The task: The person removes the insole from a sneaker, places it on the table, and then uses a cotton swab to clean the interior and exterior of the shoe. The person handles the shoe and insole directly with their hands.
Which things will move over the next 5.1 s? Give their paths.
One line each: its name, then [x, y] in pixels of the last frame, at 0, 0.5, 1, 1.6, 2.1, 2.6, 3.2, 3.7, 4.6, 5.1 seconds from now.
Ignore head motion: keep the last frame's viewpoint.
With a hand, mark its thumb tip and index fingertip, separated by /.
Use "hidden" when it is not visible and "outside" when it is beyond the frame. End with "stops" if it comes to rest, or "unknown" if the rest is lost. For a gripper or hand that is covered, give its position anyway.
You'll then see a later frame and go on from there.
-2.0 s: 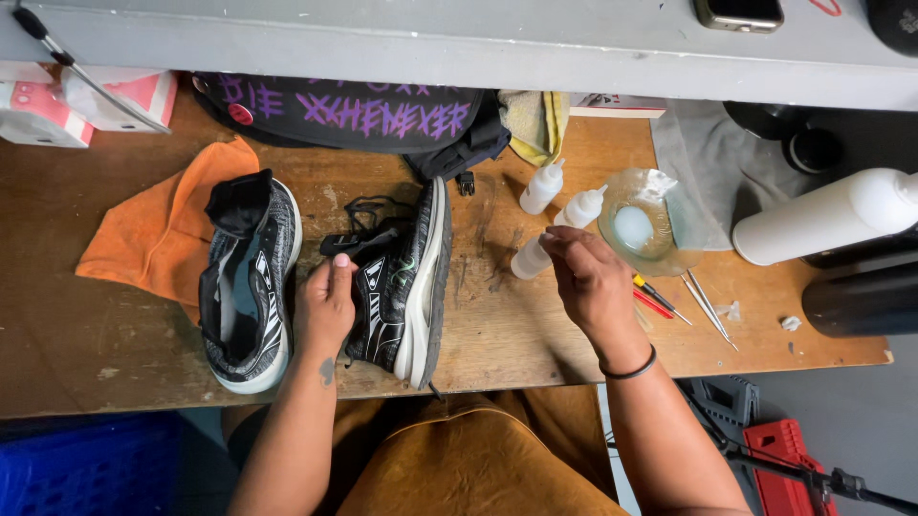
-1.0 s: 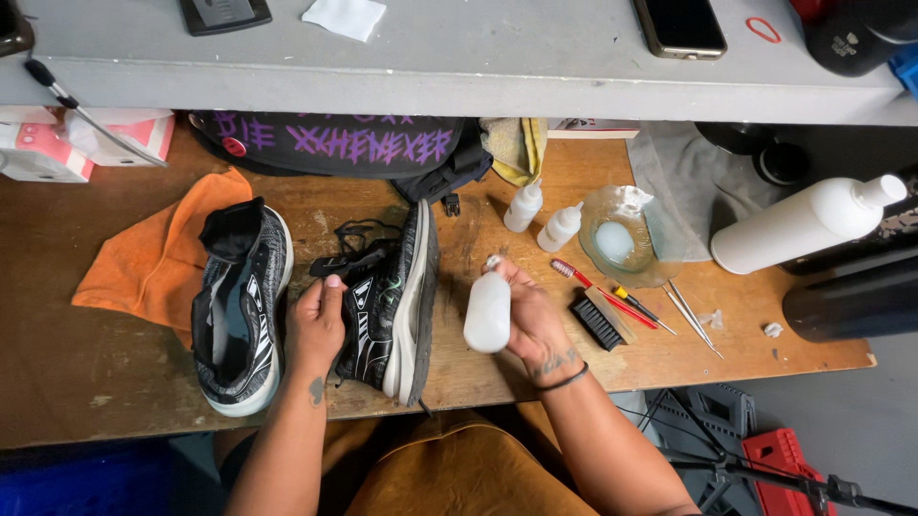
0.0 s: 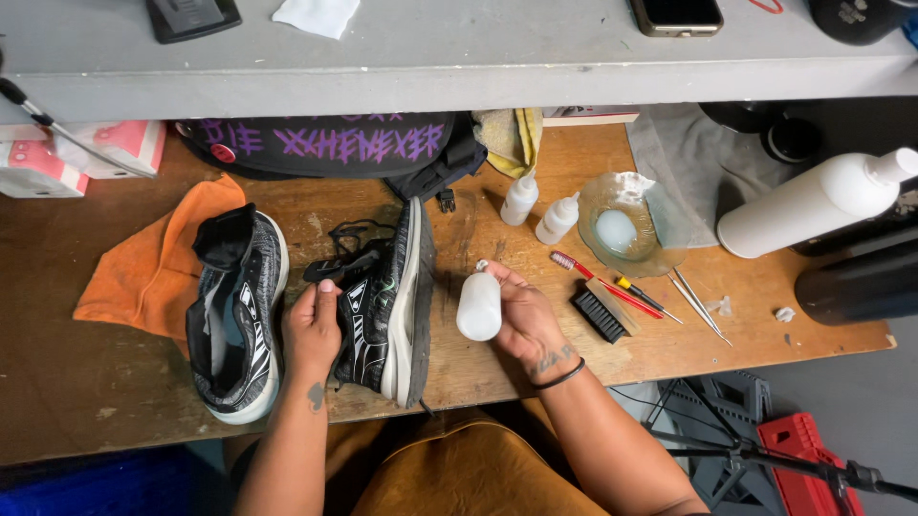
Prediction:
black and white sneaker: [384, 305] [387, 308] [407, 304] [409, 303] [398, 306] [397, 310] [405, 318] [407, 330] [438, 301] [442, 300]
small translucent squeeze bottle: [479, 305] [502, 282] [522, 287] [544, 351] [502, 303] [521, 263] stops
small white cotton wad: [482, 265] [504, 251] [510, 259] [513, 282] [527, 256] hidden hidden hidden [456, 311] [465, 303]
left hand: [326, 294]/[340, 306] [364, 295]/[364, 304] [412, 332]/[400, 325] [425, 310]/[420, 304] [399, 313]/[391, 301] [369, 317]/[373, 288] [365, 331]/[377, 298] [365, 356]/[384, 308] [449, 314]/[443, 300] [458, 310]/[449, 293]
right hand: [491, 284]/[483, 275] [514, 267]/[503, 261] [526, 275]/[515, 267] [522, 298]/[513, 288] [538, 265]/[538, 255] [528, 246]/[521, 248] [537, 246]/[529, 244] [542, 248]/[534, 246] [465, 322]/[457, 320] [470, 315]/[469, 314]

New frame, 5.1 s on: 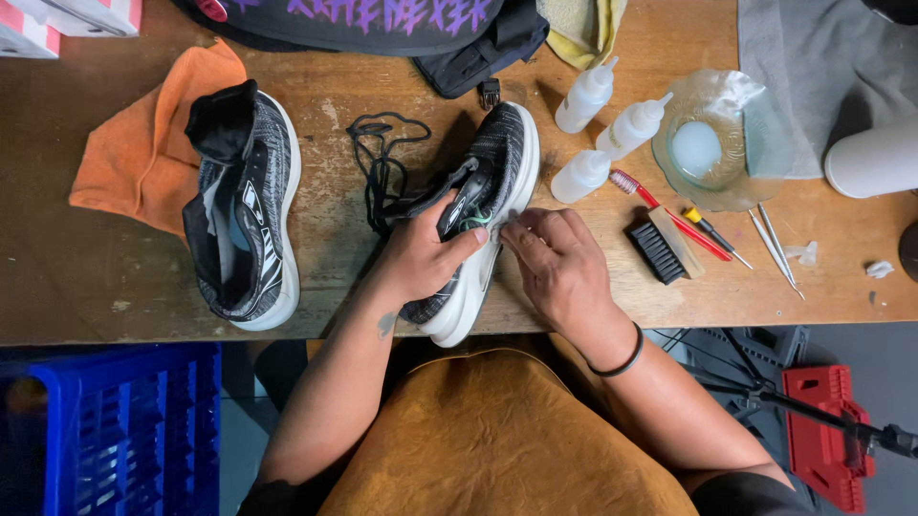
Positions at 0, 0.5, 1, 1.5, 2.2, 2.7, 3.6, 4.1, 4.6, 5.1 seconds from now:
small white cotton wad: [503, 225] [500, 246] [506, 221] [497, 242] [479, 264] [504, 223] [500, 233] [539, 219] [525, 210] [510, 219]
right hand: [509, 239]/[508, 238] [504, 265]/[498, 267] [519, 235]/[511, 233] [506, 255]/[497, 253] [493, 275]/[486, 283] [510, 242]/[510, 233] [504, 252]/[502, 249] [552, 232]/[547, 243] [525, 229]/[524, 226] [516, 224]/[509, 232]

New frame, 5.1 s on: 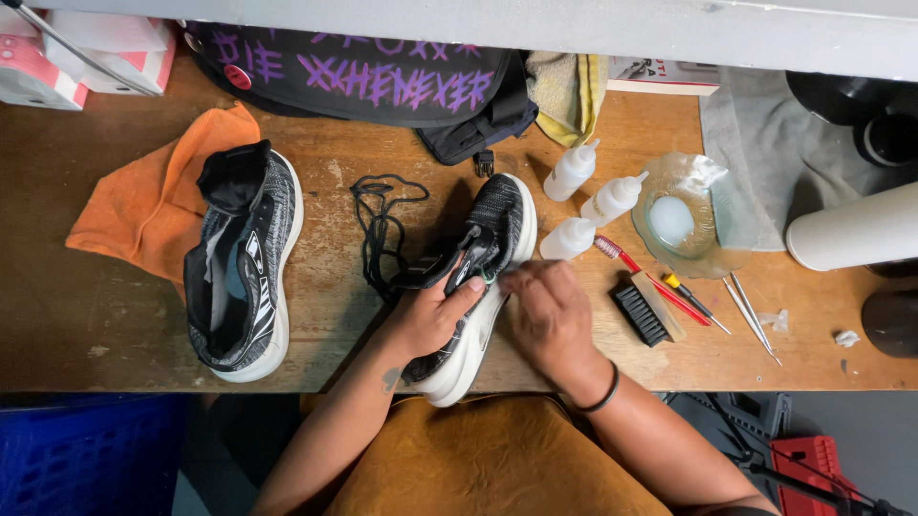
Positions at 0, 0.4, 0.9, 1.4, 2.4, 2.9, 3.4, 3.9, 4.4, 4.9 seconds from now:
small white cotton wad: [503, 278] [484, 294] [511, 271] [510, 264] [487, 296] [509, 273] [514, 268] [489, 306] [502, 275] [481, 307]
left hand: [484, 289]/[489, 261] [478, 287]/[475, 263] [482, 287]/[480, 267] [475, 282]/[474, 265] [495, 273]/[491, 247] [503, 270]/[492, 251] [496, 275]/[487, 246] [498, 268]/[488, 243] [498, 263]/[491, 248] [489, 266]/[484, 244]
right hand: [509, 282]/[502, 290] [488, 307]/[486, 309] [521, 276]/[513, 282] [509, 277]/[516, 276] [495, 306]/[489, 307] [524, 274]/[511, 280] [526, 274]/[517, 275] [500, 312]/[487, 317] [514, 282]/[505, 285] [503, 317]/[482, 315]

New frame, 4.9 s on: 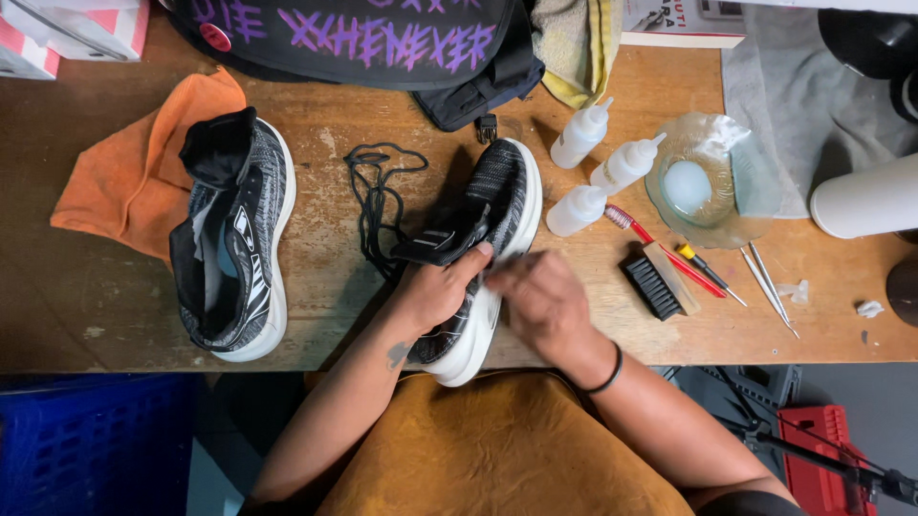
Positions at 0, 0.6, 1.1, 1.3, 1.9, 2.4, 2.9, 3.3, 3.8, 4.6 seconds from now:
small white cotton wad: [486, 280] [497, 259] [471, 315] [486, 291] [516, 258] [509, 255] [506, 301] [506, 284] [495, 310] [504, 280]
left hand: [493, 236]/[488, 212] [498, 242]/[495, 214] [495, 252]/[487, 220] [494, 246]/[484, 214] [487, 245]/[480, 215] [503, 252]/[495, 212] [519, 259]/[504, 215] [513, 254]/[505, 216] stops
right hand: [509, 290]/[487, 288] [516, 266]/[496, 266] [485, 328]/[465, 327] [503, 299]/[482, 299] [529, 266]/[519, 272] [518, 274]/[515, 265] [507, 306]/[504, 309] [510, 294]/[507, 295] [497, 317]/[493, 320] [508, 294]/[505, 292]

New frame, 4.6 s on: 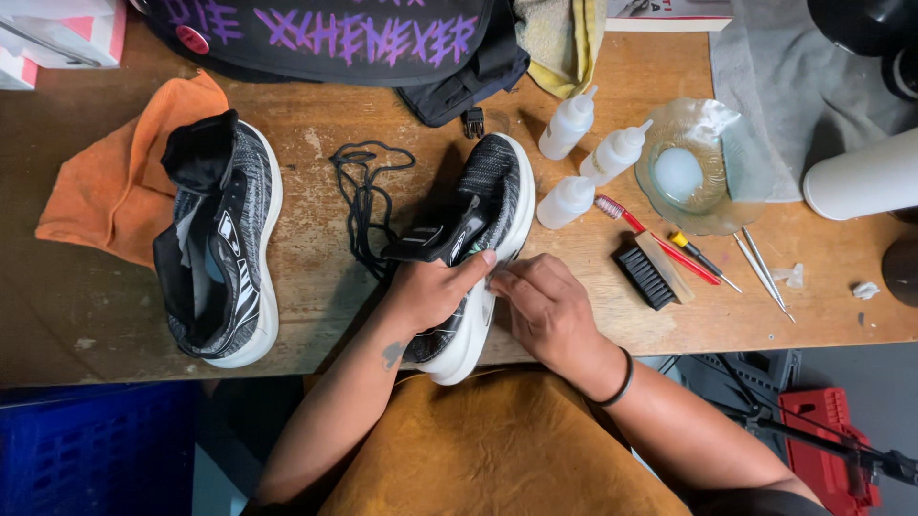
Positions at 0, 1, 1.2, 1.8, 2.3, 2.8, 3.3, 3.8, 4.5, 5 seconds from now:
small white cotton wad: [492, 277] [505, 271] [487, 301] [474, 311] [483, 312] [479, 296] [512, 285] [485, 265] [472, 263] [480, 262]
right hand: [496, 291]/[494, 289] [505, 287]/[496, 289] [492, 318]/[483, 319] [490, 324]/[481, 326] [494, 320]/[480, 326] [485, 307]/[482, 308] [525, 282]/[513, 284] [505, 278]/[493, 273] [487, 276]/[483, 277] [495, 271]/[489, 270]

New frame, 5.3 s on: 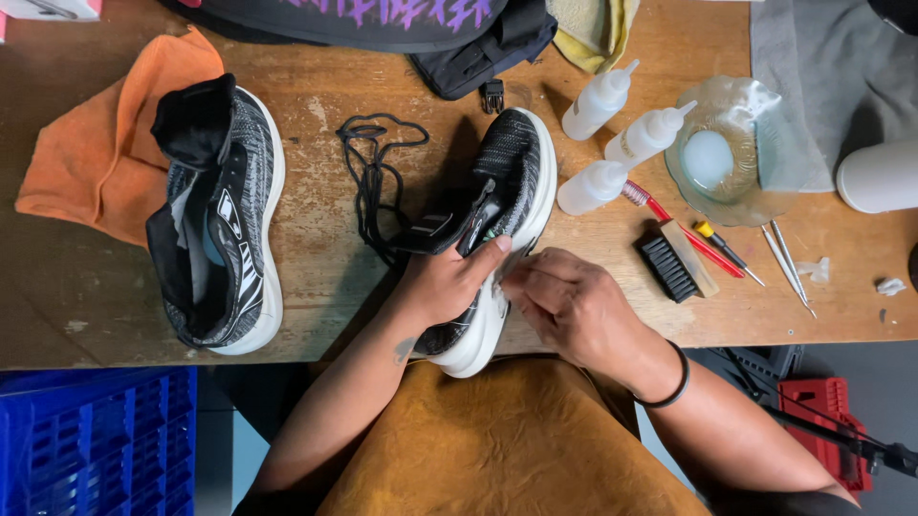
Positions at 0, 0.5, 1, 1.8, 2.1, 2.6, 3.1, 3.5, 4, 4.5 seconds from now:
black and white sneaker: [488, 236] [483, 238] [464, 240] [472, 243] [468, 240] [464, 243] [471, 243] [472, 242] [471, 239] [454, 241]
small translucent squeeze bottle: [591, 186] [591, 186] [591, 186] [589, 184] [584, 187] [547, 244] [554, 240] [563, 232] [562, 226] [575, 191]
small white cotton wad: [502, 282] [497, 323] [546, 252] [534, 260] stops
left hand: [508, 242]/[504, 203] [504, 242]/[500, 202] [490, 248]/[479, 210] [500, 253]/[493, 225] [494, 249]/[492, 229] [496, 250]/[491, 227] [496, 248]/[494, 224] [493, 246]/[492, 224] [497, 244]/[493, 222] [459, 246]/[454, 212]
right hand: [510, 295]/[507, 293] [512, 326]/[500, 325] [562, 266]/[559, 261] [575, 216]/[623, 183] [569, 216]/[612, 181] [550, 264]/[531, 250] [554, 258]/[527, 252] [559, 253]/[529, 253] [567, 247]/[545, 229] [557, 223]/[586, 184]

